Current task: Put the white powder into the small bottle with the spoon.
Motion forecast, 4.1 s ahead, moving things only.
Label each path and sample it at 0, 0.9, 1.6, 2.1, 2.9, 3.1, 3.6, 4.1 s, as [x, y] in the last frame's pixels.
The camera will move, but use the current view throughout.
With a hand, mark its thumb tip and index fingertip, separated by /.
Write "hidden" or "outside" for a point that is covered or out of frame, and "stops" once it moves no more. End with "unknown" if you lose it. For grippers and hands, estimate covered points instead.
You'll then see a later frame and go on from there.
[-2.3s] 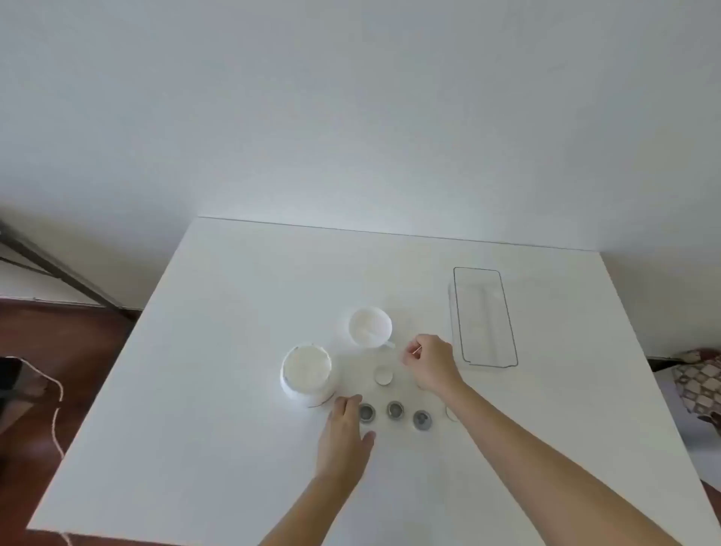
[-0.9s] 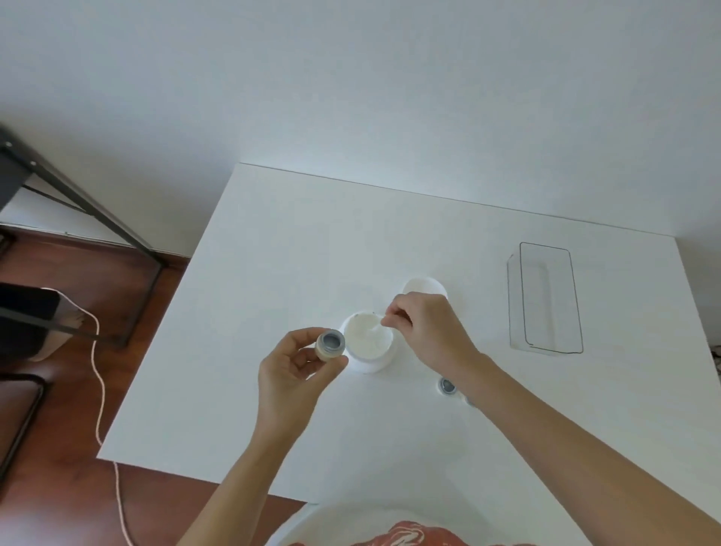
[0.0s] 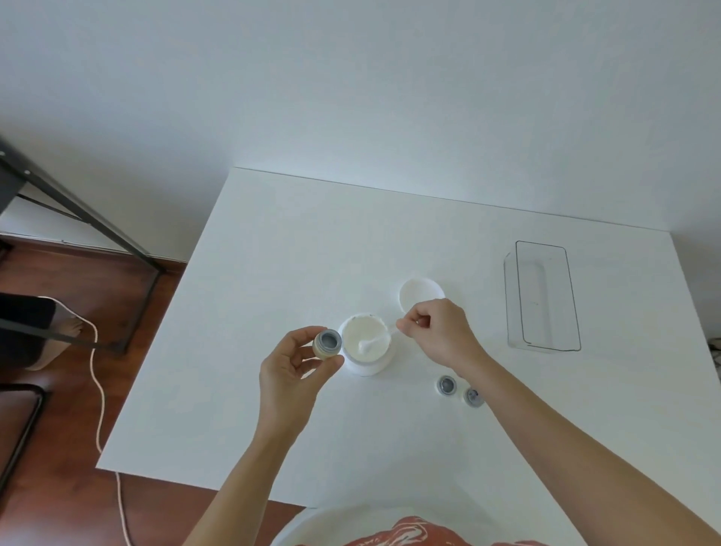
small bottle with grey rim: [327, 343] [360, 330] [357, 330] [338, 334] [329, 336] [329, 336] [330, 335] [351, 333]
small white plastic spoon: [383, 334] [384, 322] [389, 330] [386, 335] [370, 332] [370, 336] [396, 330] [381, 317]
left hand: [338, 359]/[327, 335] [370, 348]/[358, 324] [368, 347]/[354, 321] [350, 351]/[339, 325] [343, 352]/[330, 326] [341, 352]/[328, 327] [342, 351]/[331, 325] [362, 348]/[352, 321]
right hand: [400, 320]/[408, 333] [406, 311]/[405, 317] [420, 324]/[416, 327] [405, 333]/[400, 336] [388, 327]/[375, 328] [389, 332]/[378, 338] [418, 321]/[413, 328] [411, 308]/[406, 313]

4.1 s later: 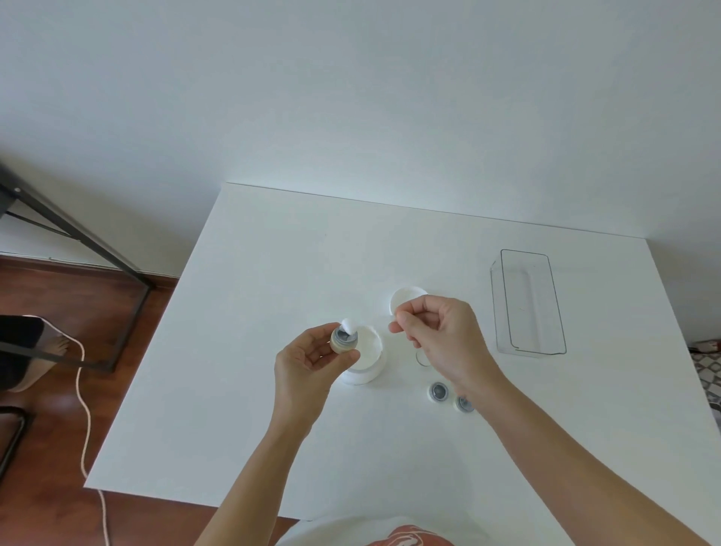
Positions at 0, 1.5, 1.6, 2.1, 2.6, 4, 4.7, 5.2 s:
small bottle with grey rim: [344, 340] [325, 342] [325, 341] [326, 341] [329, 344] [339, 338] [330, 339] [326, 339]
small white plastic spoon: [373, 323] [372, 335] [370, 337] [379, 341] [388, 323] [377, 326] [381, 334] [384, 338]
left hand: [355, 355]/[344, 328] [337, 358]/[324, 332] [338, 358]/[324, 332] [338, 357]/[325, 331] [341, 360]/[327, 335] [350, 353]/[338, 328] [341, 355]/[329, 328] [337, 356]/[328, 329]
right hand: [401, 314]/[397, 319] [387, 321]/[378, 331] [384, 321]/[382, 334] [385, 329]/[398, 339] [410, 309]/[414, 326] [410, 318]/[410, 327] [362, 330]/[364, 337] [402, 323]/[408, 338]

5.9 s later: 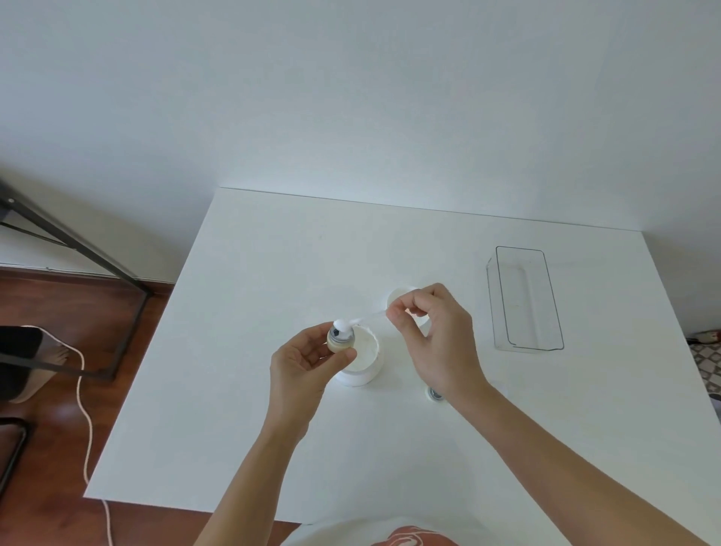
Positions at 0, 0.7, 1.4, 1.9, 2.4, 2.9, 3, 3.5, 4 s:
small bottle with grey rim: [340, 338] [335, 335] [321, 339] [316, 340] [331, 339] [340, 336] [341, 336] [338, 332] [328, 334]
small white plastic spoon: [366, 317] [364, 340] [364, 344] [364, 346] [385, 315] [366, 314] [365, 318] [364, 336] [381, 320]
left hand: [352, 353]/[341, 323] [347, 350]/[337, 325] [334, 357]/[321, 329] [328, 356]/[316, 330] [344, 356]/[333, 330] [352, 352]/[341, 324] [352, 351]/[340, 323] [352, 348]/[340, 323] [339, 351]/[326, 324]
right hand: [392, 307]/[391, 316] [403, 336]/[391, 331] [367, 325]/[367, 331] [375, 327]/[377, 337] [408, 305]/[409, 318] [393, 305]/[392, 315] [391, 310]/[392, 316] [406, 332]/[392, 338] [401, 314]/[402, 320]

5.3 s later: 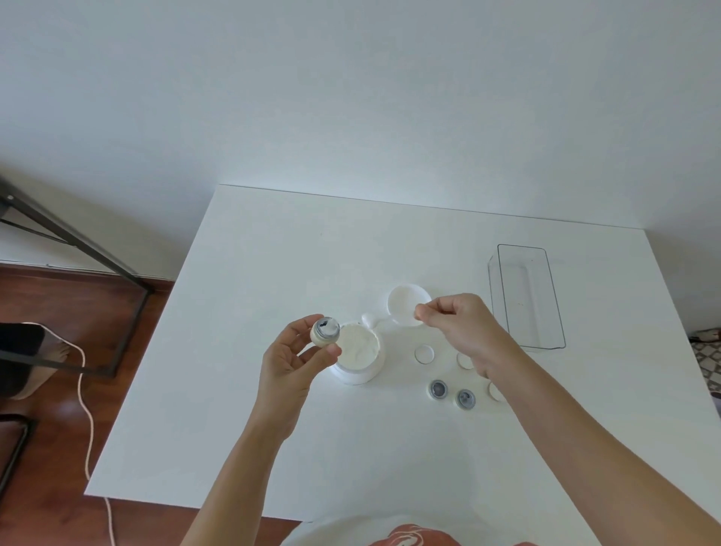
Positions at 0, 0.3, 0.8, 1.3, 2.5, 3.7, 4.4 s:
small bottle with grey rim: [324, 332] [335, 331] [340, 333] [337, 331] [323, 333] [336, 346] [338, 344]
small white plastic spoon: [392, 316] [376, 305] [363, 317] [362, 331] [367, 345] [365, 320] [363, 341]
left hand: [336, 350]/[328, 323] [346, 346]/[338, 323] [348, 345]/[346, 322] [346, 345]/[344, 323] [330, 349]/[323, 328] [357, 362]/[348, 334] [355, 357]/[352, 334]
right hand: [416, 309]/[415, 320] [406, 294]/[402, 308] [390, 306]/[388, 308] [413, 324]/[391, 323] [383, 324]/[387, 338] [393, 313]/[394, 321] [411, 323]/[391, 329]

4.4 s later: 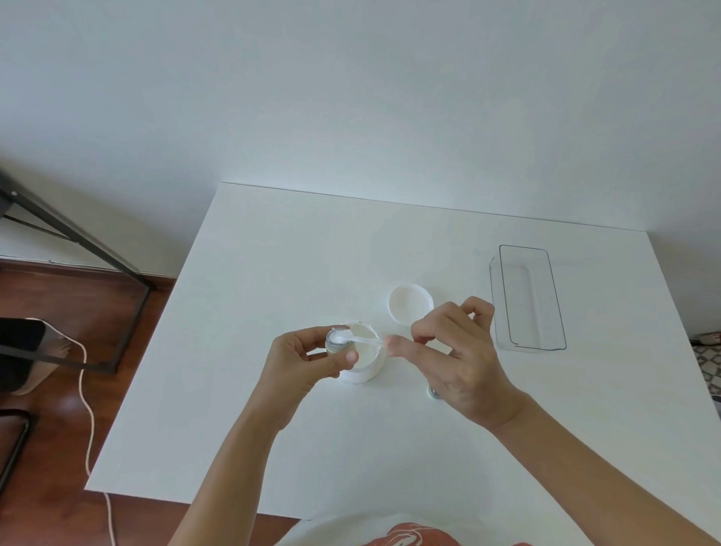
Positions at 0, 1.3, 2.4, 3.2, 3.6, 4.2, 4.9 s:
small bottle with grey rim: [339, 342] [343, 340] [342, 336] [335, 331] [333, 329] [339, 337] [347, 338]
small white plastic spoon: [364, 340] [383, 326] [400, 309] [411, 325] [410, 326] [385, 314] [386, 315]
left hand: [356, 356]/[353, 333] [361, 361]/[352, 327] [354, 356]/[350, 321] [346, 346]/[342, 309] [342, 342]/[335, 322] [348, 356]/[342, 329] [354, 358]/[349, 327]
right hand: [412, 322]/[392, 328] [416, 315]/[415, 324] [428, 303]/[423, 321] [432, 317]/[428, 330] [432, 319]/[428, 334] [413, 303]/[409, 317] [418, 297]/[419, 314]

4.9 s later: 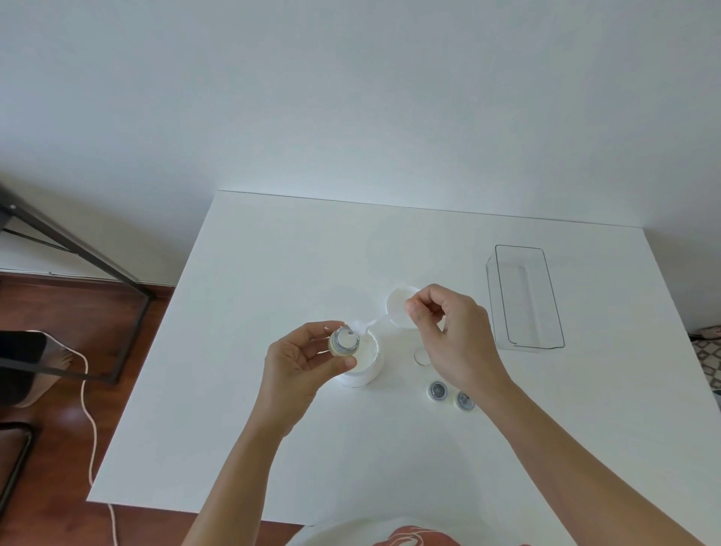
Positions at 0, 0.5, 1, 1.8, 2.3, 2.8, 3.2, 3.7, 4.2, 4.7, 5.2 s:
small bottle with grey rim: [344, 342] [343, 341] [341, 340] [340, 341] [346, 342] [345, 342] [346, 344] [343, 343] [328, 343] [322, 348] [329, 346]
small white plastic spoon: [382, 319] [382, 313] [372, 322] [381, 322] [378, 329] [381, 329] [381, 326] [382, 335] [396, 322] [409, 339] [383, 362]
left hand: [351, 362]/[345, 331] [351, 362]/[344, 331] [349, 358]/[343, 329] [346, 361]/[342, 328] [357, 366]/[347, 330] [353, 365]/[345, 331] [353, 365]/[347, 331] [351, 364]/[342, 332] [337, 366]/[328, 333] [331, 371]/[322, 337] [337, 368]/[329, 337]
right hand: [412, 300]/[414, 317] [413, 301]/[409, 314] [403, 318]/[396, 316] [415, 316]/[408, 316] [404, 317]/[398, 326] [412, 313]/[407, 324] [412, 313]/[407, 326] [412, 320]/[405, 331] [422, 310]/[416, 319] [427, 329]/[427, 339] [435, 368]/[409, 373]

